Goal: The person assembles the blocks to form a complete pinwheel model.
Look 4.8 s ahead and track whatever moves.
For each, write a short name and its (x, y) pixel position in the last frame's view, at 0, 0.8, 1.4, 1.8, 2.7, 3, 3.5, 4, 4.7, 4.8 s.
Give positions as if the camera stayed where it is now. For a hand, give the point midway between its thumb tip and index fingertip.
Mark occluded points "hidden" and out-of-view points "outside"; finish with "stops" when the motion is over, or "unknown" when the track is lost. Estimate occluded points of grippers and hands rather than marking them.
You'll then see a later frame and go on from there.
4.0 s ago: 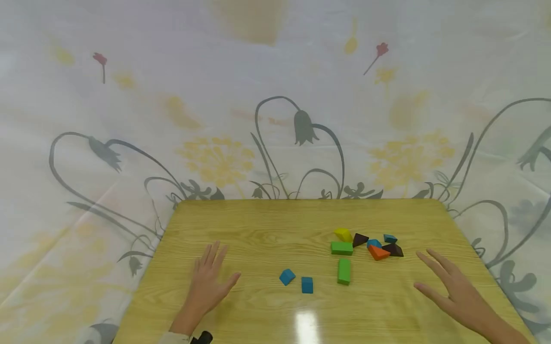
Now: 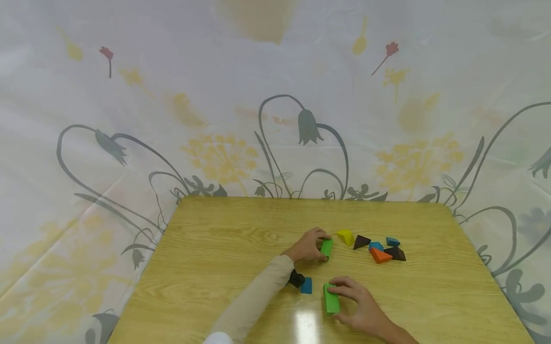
green rectangular block: (331, 298) (326, 320) (326, 320) (326, 320) (326, 320) (327, 324) stops
green rectangular block: (326, 248) (327, 249) (322, 250) (321, 255) (326, 281) (327, 290) stops
left hand: (332, 248) (332, 247) (328, 248) (326, 254) (333, 278) (333, 287) (334, 297) (335, 305) stops
right hand: (330, 300) (324, 320) (323, 319) (324, 319) (332, 320) (334, 321) (346, 308) (351, 280) (332, 265) (327, 263)

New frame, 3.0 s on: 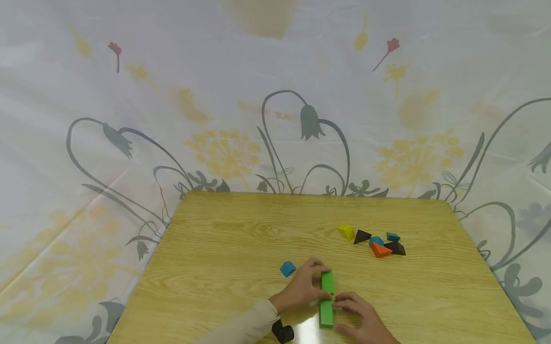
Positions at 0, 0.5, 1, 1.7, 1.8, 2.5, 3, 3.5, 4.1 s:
blue triangular block: (307, 277) (307, 277) (307, 277) (307, 277) (307, 277) (306, 278) (308, 277) (312, 270) (322, 267)
left hand: (333, 280) (334, 289) (336, 298) stops
right hand: (334, 312) (346, 300) (351, 274) (333, 258) (327, 257) (305, 272) (307, 275) (311, 269) (321, 266)

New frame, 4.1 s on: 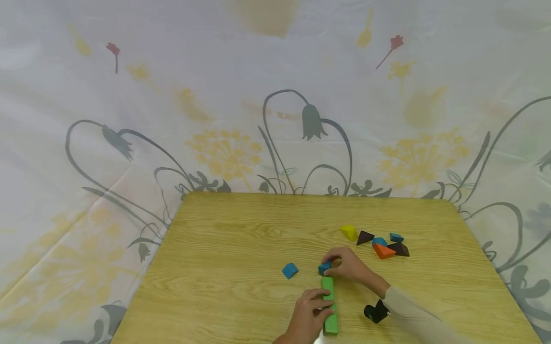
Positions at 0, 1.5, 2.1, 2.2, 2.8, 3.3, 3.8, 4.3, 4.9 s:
right hand: (324, 267) (324, 268) (324, 269) (324, 268) (326, 269) (350, 262) (380, 250) stops

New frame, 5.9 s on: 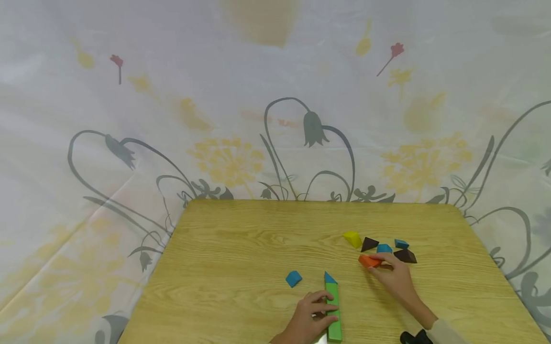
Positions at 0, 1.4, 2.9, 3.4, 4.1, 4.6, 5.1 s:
orange triangular block: (368, 262) (339, 272) (336, 274) stops
right hand: (369, 261) (341, 269) (332, 273) (342, 266) (374, 248) (380, 245) (383, 249)

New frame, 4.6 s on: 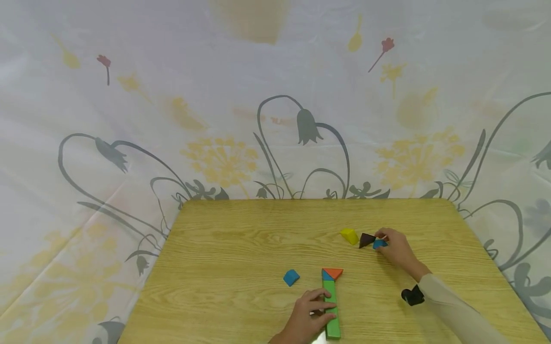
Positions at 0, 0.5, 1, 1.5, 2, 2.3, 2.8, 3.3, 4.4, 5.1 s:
blue triangular block: (380, 244) (382, 246) (380, 251) (368, 251) (359, 252) (354, 253) (345, 255) (338, 257) (325, 262) (328, 264)
right hand: (376, 241) (379, 245) (377, 243) (366, 241) (359, 242) (355, 243) (346, 246) (340, 248) (329, 254) (328, 259)

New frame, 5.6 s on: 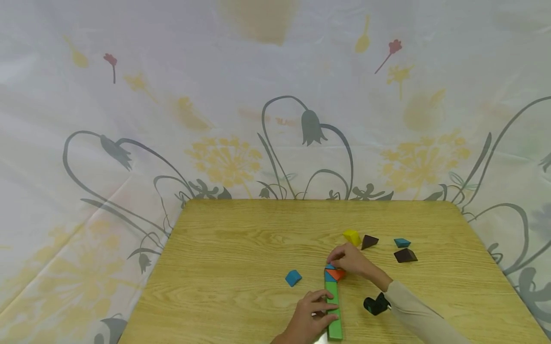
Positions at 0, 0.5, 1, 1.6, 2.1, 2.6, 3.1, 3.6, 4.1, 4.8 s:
dark brown triangular block: (405, 255) (405, 255) (405, 255) (405, 255) (405, 256) (404, 256) (412, 257) (412, 259) (411, 258) (388, 246)
right hand: (331, 262) (331, 262) (331, 260) (351, 249) (375, 246) (399, 249) (416, 249) (412, 250) (410, 247) (389, 235)

